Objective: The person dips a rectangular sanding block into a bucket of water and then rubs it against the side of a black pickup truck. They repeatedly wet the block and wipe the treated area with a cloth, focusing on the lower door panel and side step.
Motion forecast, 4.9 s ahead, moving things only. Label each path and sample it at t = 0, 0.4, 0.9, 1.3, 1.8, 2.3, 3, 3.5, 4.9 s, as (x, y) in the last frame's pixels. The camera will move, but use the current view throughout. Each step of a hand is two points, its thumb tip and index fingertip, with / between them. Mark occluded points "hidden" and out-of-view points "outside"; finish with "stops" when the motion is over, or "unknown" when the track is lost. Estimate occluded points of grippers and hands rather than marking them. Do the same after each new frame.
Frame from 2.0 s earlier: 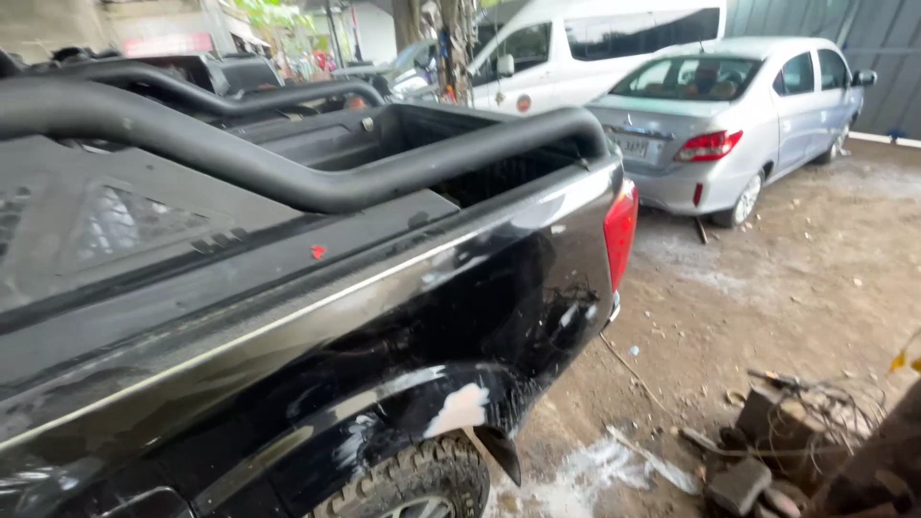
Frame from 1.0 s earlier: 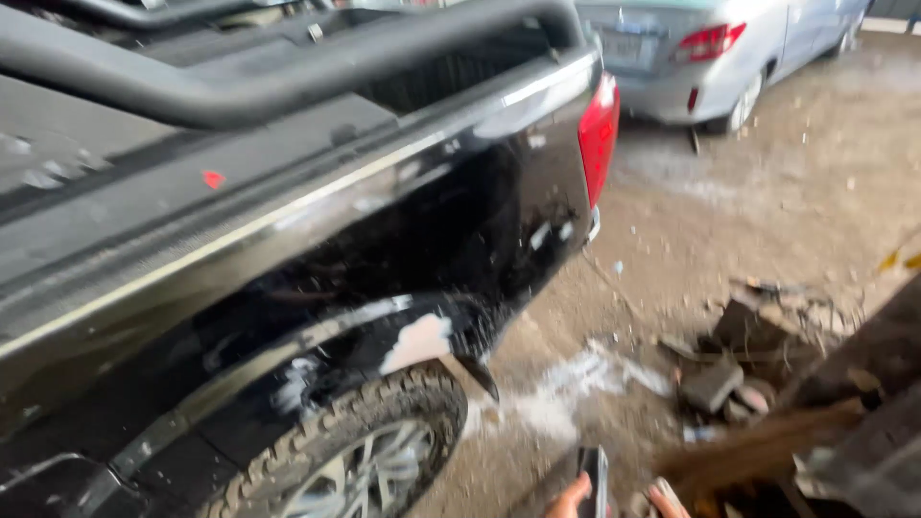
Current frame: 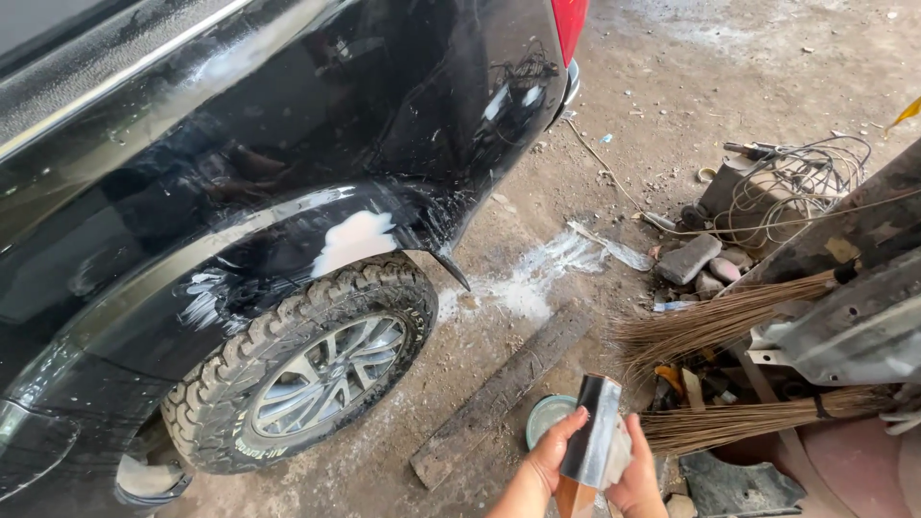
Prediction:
wooden sanding block with dark sandpaper: (589, 443) (597, 450) (549, 463) (538, 459) (548, 452) (498, 490) outside outside outside
small teal bucket: (550, 423) (550, 423) (550, 423) (550, 423) (561, 358) (439, 466) outside outside outside
crumpled grey cloth: (619, 453) (627, 464) (576, 467) (563, 445) (564, 439) (503, 470) outside outside outside
left hand: (582, 409)/(609, 421) (587, 415)/(604, 416) (540, 432)/(563, 443) (519, 437)/(539, 435) (535, 433)/(548, 431) (472, 472)/(484, 466) outside outside outside
right hand: (630, 420)/(602, 410) (636, 416)/(592, 403) (612, 447)/(593, 440) (645, 433)/(643, 439) (626, 427)/(621, 440) unknown

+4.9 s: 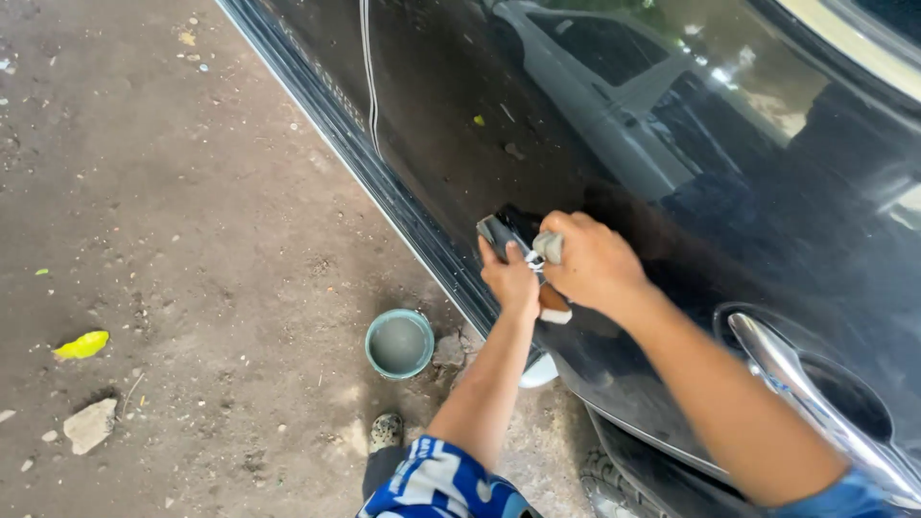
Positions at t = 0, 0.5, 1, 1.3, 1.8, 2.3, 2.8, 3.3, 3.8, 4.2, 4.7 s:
wooden sanding block with dark sandpaper: (524, 266) (554, 287) (518, 256) (527, 256) (575, 293) (531, 264) (584, 296) (531, 270) (580, 298) (562, 291) (566, 287)
crumpled grey cloth: (548, 248) (632, 226) (622, 223) (626, 233) (641, 232) (634, 232) (640, 234) (631, 233) (639, 235) stops
left hand: (513, 247)/(485, 240) (522, 266)/(495, 256) (509, 241)/(486, 232) (514, 237)/(490, 226) (534, 259)/(509, 240) (517, 244)/(487, 232) (548, 272)/(511, 256) (520, 256)/(496, 239) (549, 275)/(519, 257) (552, 275)/(517, 254) (538, 264)/(508, 243)
right hand: (552, 267)/(548, 236) (656, 244)/(619, 209) (657, 231)/(620, 206) (641, 220)/(635, 223) (639, 258)/(635, 234) (630, 251)/(623, 221) stops

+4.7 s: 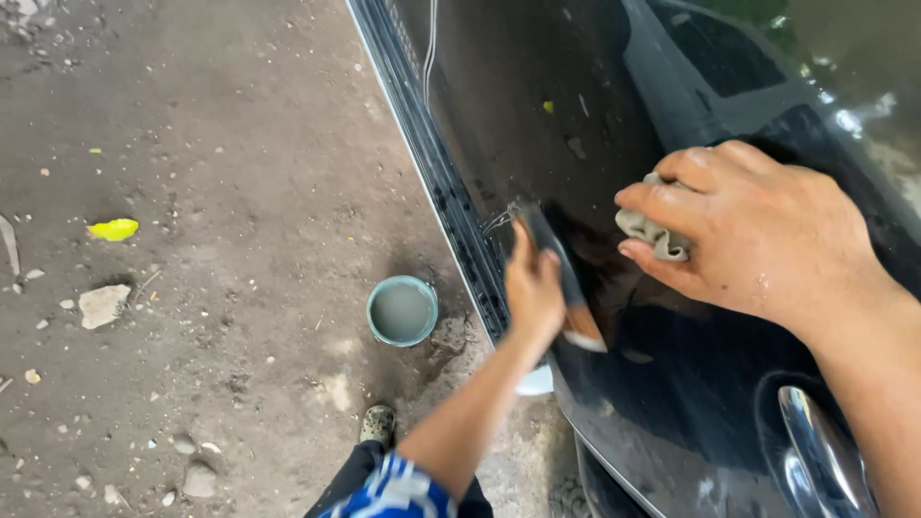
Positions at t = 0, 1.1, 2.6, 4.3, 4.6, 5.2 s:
wooden sanding block with dark sandpaper: (561, 276) (565, 287) (572, 297) hidden hidden (528, 328)
crumpled grey cloth: (651, 229) (646, 231) (669, 240) hidden hidden (642, 241)
left hand: (539, 242)/(514, 211) (557, 267)/(534, 225) (552, 283)/(525, 251) unknown
right hand: (631, 241)/(635, 201) (632, 243)/(634, 201) (651, 252)/(638, 205) (607, 302)/(604, 291) (581, 286)/(575, 279) (624, 284)/(637, 284)

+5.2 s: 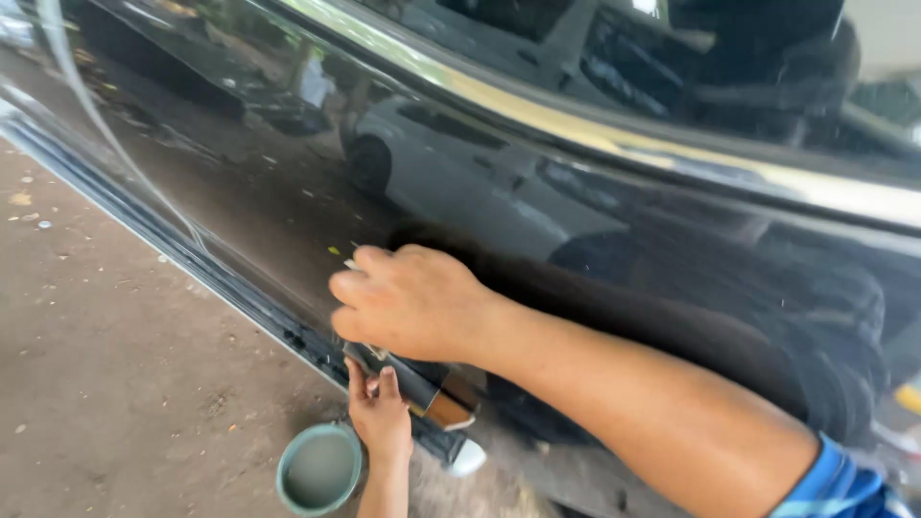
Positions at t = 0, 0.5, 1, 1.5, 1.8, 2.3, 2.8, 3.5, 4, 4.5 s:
wooden sanding block with dark sandpaper: (412, 386) (379, 376) (425, 359) (373, 347) (396, 361) (401, 364) (407, 345) (397, 340) (422, 353) (395, 346)
crumpled grey cloth: (360, 295) (363, 311) (367, 329) (353, 331) (356, 325) (353, 326) (361, 321) (363, 309) (380, 310) (378, 314)
left hand: (380, 370)/(345, 354) (345, 368)/(339, 360) (388, 346)/(349, 331) (363, 335)/(343, 320) (380, 345)/(346, 331) (382, 349)/(353, 332) (382, 328)/(346, 315) (382, 329)/(353, 314) (392, 339)/(355, 319) (381, 329)/(345, 314)
right hand: (367, 336)/(378, 329) (350, 349)/(345, 347) (380, 328)/(351, 314) (364, 319)/(350, 313) (372, 321)/(361, 313) (367, 324)/(353, 315) (351, 303)/(359, 298) (376, 299)/(352, 295) (400, 317)/(343, 295) (402, 316)/(338, 296)

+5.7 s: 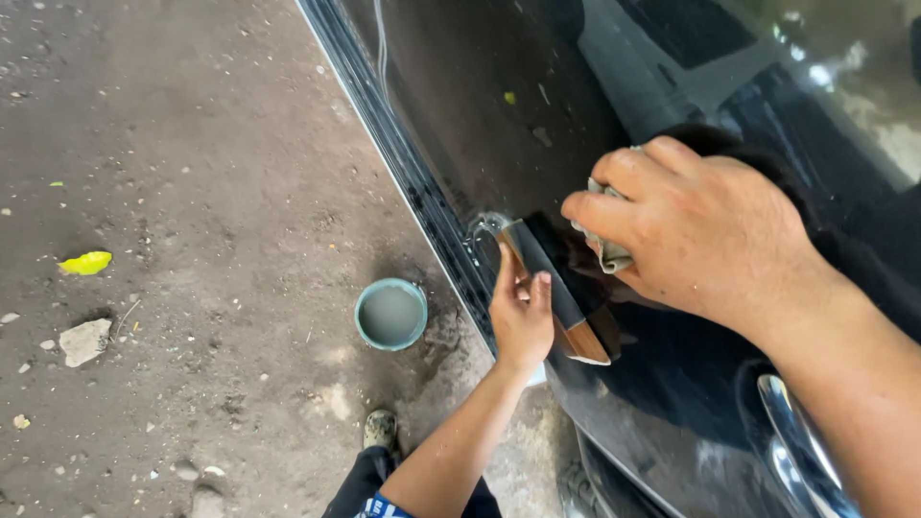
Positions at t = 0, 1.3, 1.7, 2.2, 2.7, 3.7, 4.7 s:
wooden sanding block with dark sandpaper: (553, 292) (534, 286) (550, 302) (510, 266) (540, 301) (525, 277) (508, 260)
left hand: (526, 262)/(494, 228) (524, 267)/(492, 234) (532, 281)/(499, 249) (505, 250)/(485, 221) (528, 282)/(496, 252) (521, 261)/(488, 226) (501, 245)/(475, 221)

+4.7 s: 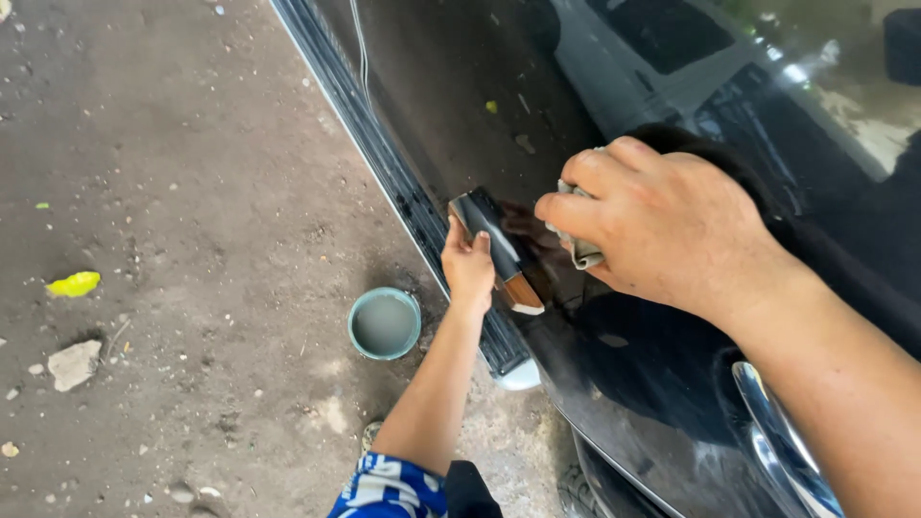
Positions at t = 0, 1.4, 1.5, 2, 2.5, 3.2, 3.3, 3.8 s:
wooden sanding block with dark sandpaper: (497, 252) (506, 254) (497, 244) (539, 285) (500, 252) (528, 290) (498, 247) (549, 312)
left hand: (489, 237)/(462, 214) (501, 237)/(469, 206) (493, 229)/(464, 202) (520, 262)/(486, 233) (493, 236)/(469, 207) (511, 262)/(480, 231) (492, 235)/(474, 208) (524, 280)/(492, 243)
right hand: (587, 254)/(559, 214) (592, 242)/(567, 201) (592, 246)/(564, 199) (596, 253)/(569, 201) (591, 241)/(571, 210) (589, 223)/(581, 211) (589, 222)/(578, 214) (602, 234)/(583, 219)

